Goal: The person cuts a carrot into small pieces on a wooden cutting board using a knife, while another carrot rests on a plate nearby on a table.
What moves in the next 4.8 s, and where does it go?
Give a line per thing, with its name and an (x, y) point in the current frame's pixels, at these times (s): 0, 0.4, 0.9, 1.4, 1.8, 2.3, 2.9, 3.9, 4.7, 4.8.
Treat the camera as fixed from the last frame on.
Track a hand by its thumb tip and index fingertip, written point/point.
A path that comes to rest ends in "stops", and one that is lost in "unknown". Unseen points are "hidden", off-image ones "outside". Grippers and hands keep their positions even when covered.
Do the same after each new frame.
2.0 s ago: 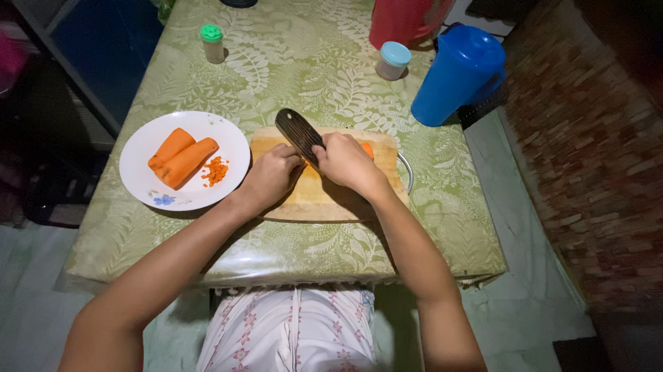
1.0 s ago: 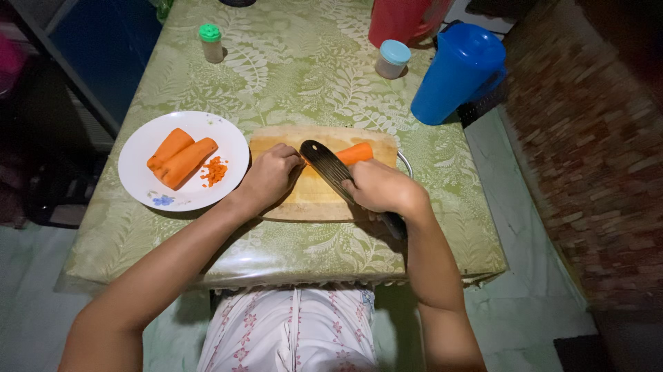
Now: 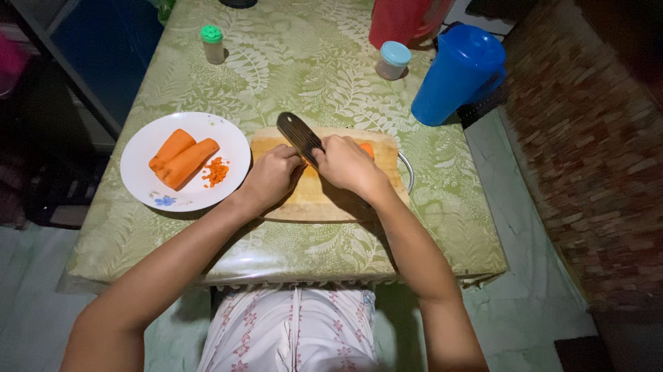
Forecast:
black kitchen knife: (315, 152) (341, 180) (334, 172) (306, 145) (321, 159) (346, 185) (309, 147) (341, 179) (313, 150) (308, 144)
right hand: (315, 151)/(327, 158) (342, 182)/(358, 196) (334, 172)/(349, 185) (308, 146)/(317, 151) (323, 161)/(333, 167) (348, 188)/(364, 200) (308, 148)/(319, 152) (343, 181)/(357, 189) (313, 151)/(324, 155) (311, 147)/(321, 150)

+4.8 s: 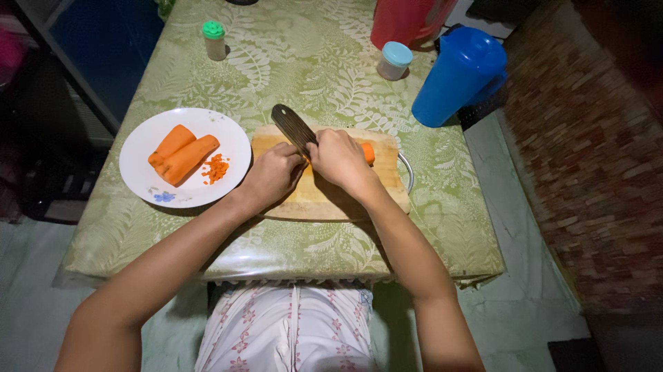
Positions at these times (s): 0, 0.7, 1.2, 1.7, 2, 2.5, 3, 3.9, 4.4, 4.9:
black kitchen knife: (309, 143) (325, 158) (347, 181) (319, 153) (312, 145) (331, 166) (345, 181) (312, 146) (341, 174) (346, 181)
right hand: (311, 145)/(321, 148) (325, 161)/(336, 165) (347, 184)/(362, 196) (319, 156)/(333, 163) (313, 146)/(326, 152) (332, 167)/(345, 175) (347, 184)/(362, 198) (311, 148)/(324, 154) (339, 176)/(353, 181) (347, 183)/(365, 195)

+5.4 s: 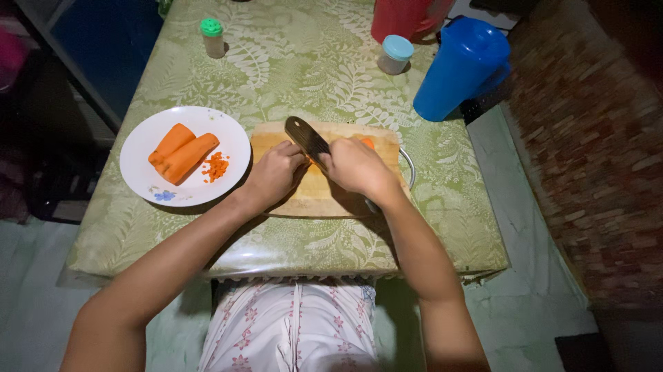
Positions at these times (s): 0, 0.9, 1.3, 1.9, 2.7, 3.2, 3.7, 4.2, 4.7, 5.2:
black kitchen knife: (323, 155) (335, 166) (344, 175) (313, 146) (352, 177) (320, 151) (315, 147) (348, 175) (328, 160) (311, 141)
right hand: (323, 157)/(338, 163) (337, 168)/(349, 176) (344, 178)/(361, 183) (314, 148)/(324, 151) (357, 183)/(370, 191) (320, 155)/(333, 158) (317, 152)/(326, 155) (352, 179)/(367, 183) (328, 164)/(341, 169) (313, 144)/(323, 149)

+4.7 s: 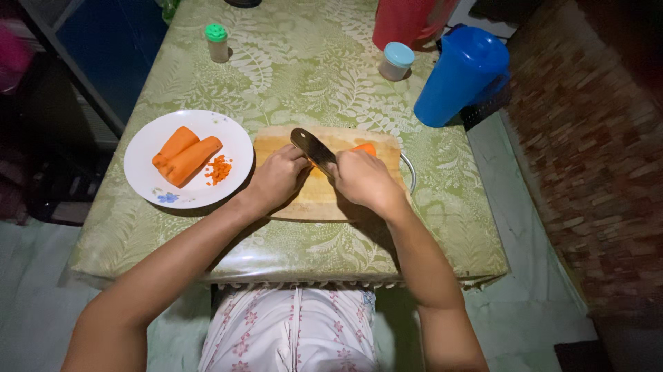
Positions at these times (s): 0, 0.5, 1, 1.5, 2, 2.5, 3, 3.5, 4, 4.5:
black kitchen knife: (330, 164) (314, 146) (338, 172) (343, 174) (315, 148) (320, 154) (346, 177) (325, 158) (315, 148) (353, 181)
right hand: (331, 168)/(344, 173) (316, 148)/(326, 153) (340, 174)/(348, 175) (344, 175)/(358, 181) (316, 149)/(328, 154) (321, 156)/(333, 160) (348, 180)/(362, 187) (324, 160)/(335, 166) (316, 150)/(328, 154) (355, 186)/(371, 194)

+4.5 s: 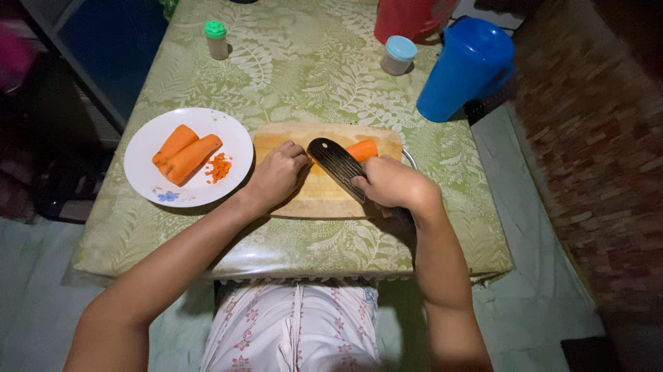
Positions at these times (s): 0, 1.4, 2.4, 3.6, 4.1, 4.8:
black kitchen knife: (353, 177) (324, 152) (328, 160) (347, 172) (308, 142) (344, 172)
right hand: (355, 181)/(371, 190) (325, 156)/(337, 158) (329, 162)/(344, 168) (350, 175)/(362, 177) (308, 145)/(320, 151) (343, 177)/(361, 182)

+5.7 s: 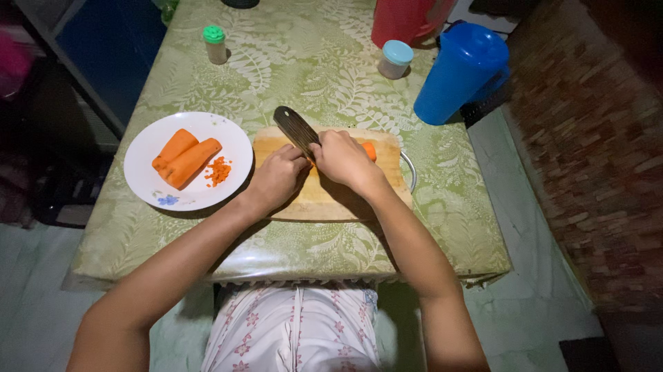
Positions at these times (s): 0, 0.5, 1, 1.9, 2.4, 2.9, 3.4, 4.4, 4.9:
black kitchen knife: (312, 144) (347, 180) (335, 170) (328, 162) (344, 180) (311, 143) (325, 158) (312, 146) (330, 164)
right hand: (312, 145)/(323, 150) (347, 183)/(364, 193) (338, 173)/(346, 183) (328, 164)/(339, 169) (344, 180)/(361, 193) (311, 145)/(321, 151) (324, 159)/(336, 164) (311, 147)/(324, 152) (332, 167)/(344, 176)

